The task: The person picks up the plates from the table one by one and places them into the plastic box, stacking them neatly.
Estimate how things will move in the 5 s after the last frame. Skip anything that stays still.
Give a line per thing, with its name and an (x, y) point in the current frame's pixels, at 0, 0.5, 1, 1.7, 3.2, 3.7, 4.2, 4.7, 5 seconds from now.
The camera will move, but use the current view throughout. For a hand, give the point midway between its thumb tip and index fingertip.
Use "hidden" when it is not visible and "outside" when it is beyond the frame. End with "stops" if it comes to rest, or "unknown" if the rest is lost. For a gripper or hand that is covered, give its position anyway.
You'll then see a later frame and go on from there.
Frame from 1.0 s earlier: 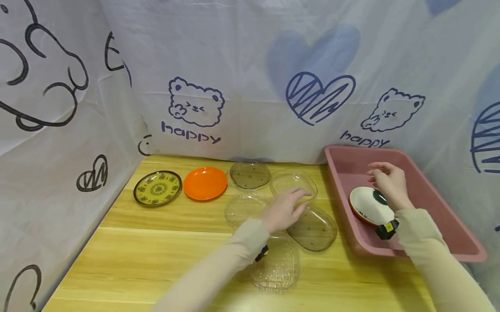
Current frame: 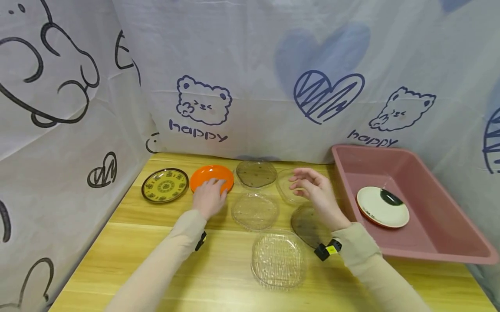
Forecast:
orange plate: (212, 179) (212, 179) (212, 181) (212, 188) (213, 199) (210, 198) (207, 197) (210, 194) (218, 191)
left hand: (227, 183) (218, 190) (219, 194) (212, 198) (197, 197) (193, 194) (189, 188) (191, 183) (200, 180)
right hand: (290, 175) (275, 187) (271, 192) (268, 196) (269, 196) (270, 197) (271, 197) (274, 199) (274, 199)

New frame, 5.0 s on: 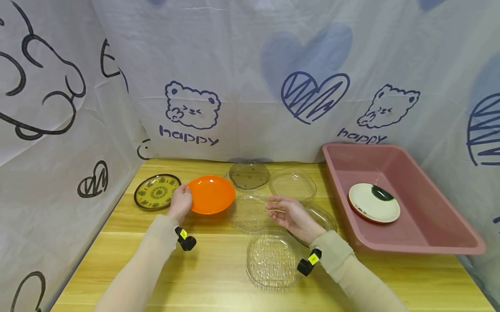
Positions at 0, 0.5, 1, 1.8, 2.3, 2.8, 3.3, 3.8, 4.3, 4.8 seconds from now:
orange plate: (210, 194) (234, 194) (252, 196) (265, 200) (268, 204) (271, 206) (271, 207) (276, 207) (284, 203) (294, 199)
left hand: (192, 185) (215, 181) (233, 181) (246, 184) (250, 187) (253, 189) (254, 189) (254, 188) (257, 189) (261, 188)
right hand: (267, 200) (271, 199) (277, 196) (278, 191) (278, 196) (278, 199) (280, 201) (285, 201) (292, 199) (303, 194)

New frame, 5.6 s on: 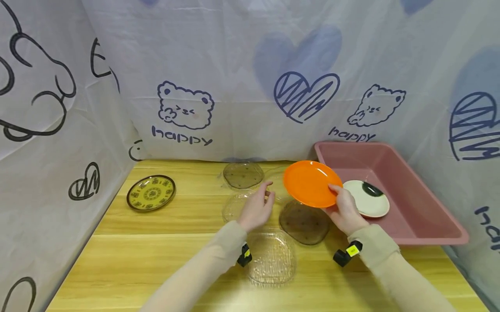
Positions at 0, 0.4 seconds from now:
orange plate: (313, 184) (328, 178)
left hand: (271, 185) (286, 188)
right hand: (322, 180) (335, 173)

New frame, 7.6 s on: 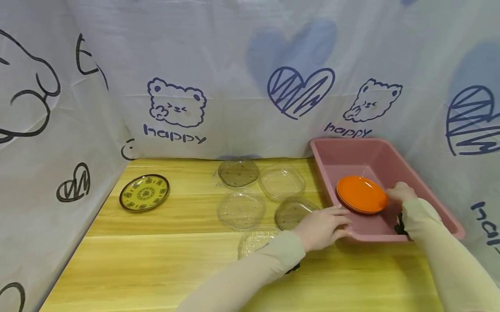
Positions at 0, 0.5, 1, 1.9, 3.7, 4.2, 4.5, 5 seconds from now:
left hand: (345, 224) (316, 201) (259, 178) (187, 175) (133, 195) (134, 200) (134, 203) (139, 208)

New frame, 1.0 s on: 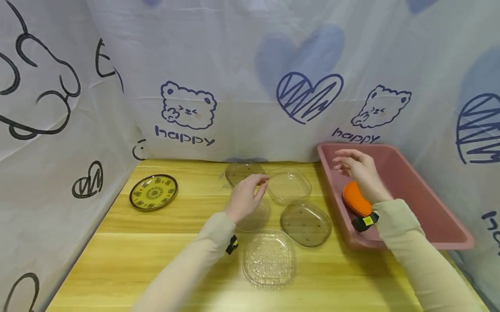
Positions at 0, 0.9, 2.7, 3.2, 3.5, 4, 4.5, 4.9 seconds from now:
yellow patterned plate with brown rim: (154, 192) (154, 192) (153, 191) (154, 192) (154, 193) (161, 197) (167, 202) (173, 203)
left hand: (266, 180) (196, 176) (142, 194) (143, 199) (143, 202) (148, 206) (152, 202) (157, 198)
right hand: (332, 155) (281, 167) (262, 193) (261, 194) (259, 194) (257, 197) (256, 200) (259, 201)

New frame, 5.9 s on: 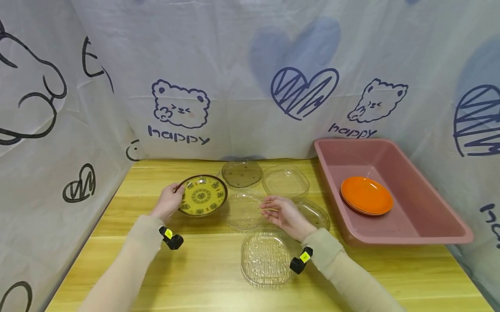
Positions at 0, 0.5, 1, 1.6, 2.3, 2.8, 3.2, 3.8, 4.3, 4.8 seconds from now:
yellow patterned plate with brown rim: (201, 195) (228, 192) (248, 197) (258, 201) (262, 202) (265, 201) (273, 197) (288, 186) (308, 177) (331, 168)
left hand: (187, 185) (214, 179) (234, 183) (242, 188) (246, 188) (248, 186) (244, 181) (250, 180) (265, 180) (286, 177)
right hand: (262, 200) (266, 197) (274, 194) (268, 196) (272, 198) (275, 196) (282, 194) (296, 184) (316, 175) (337, 166)

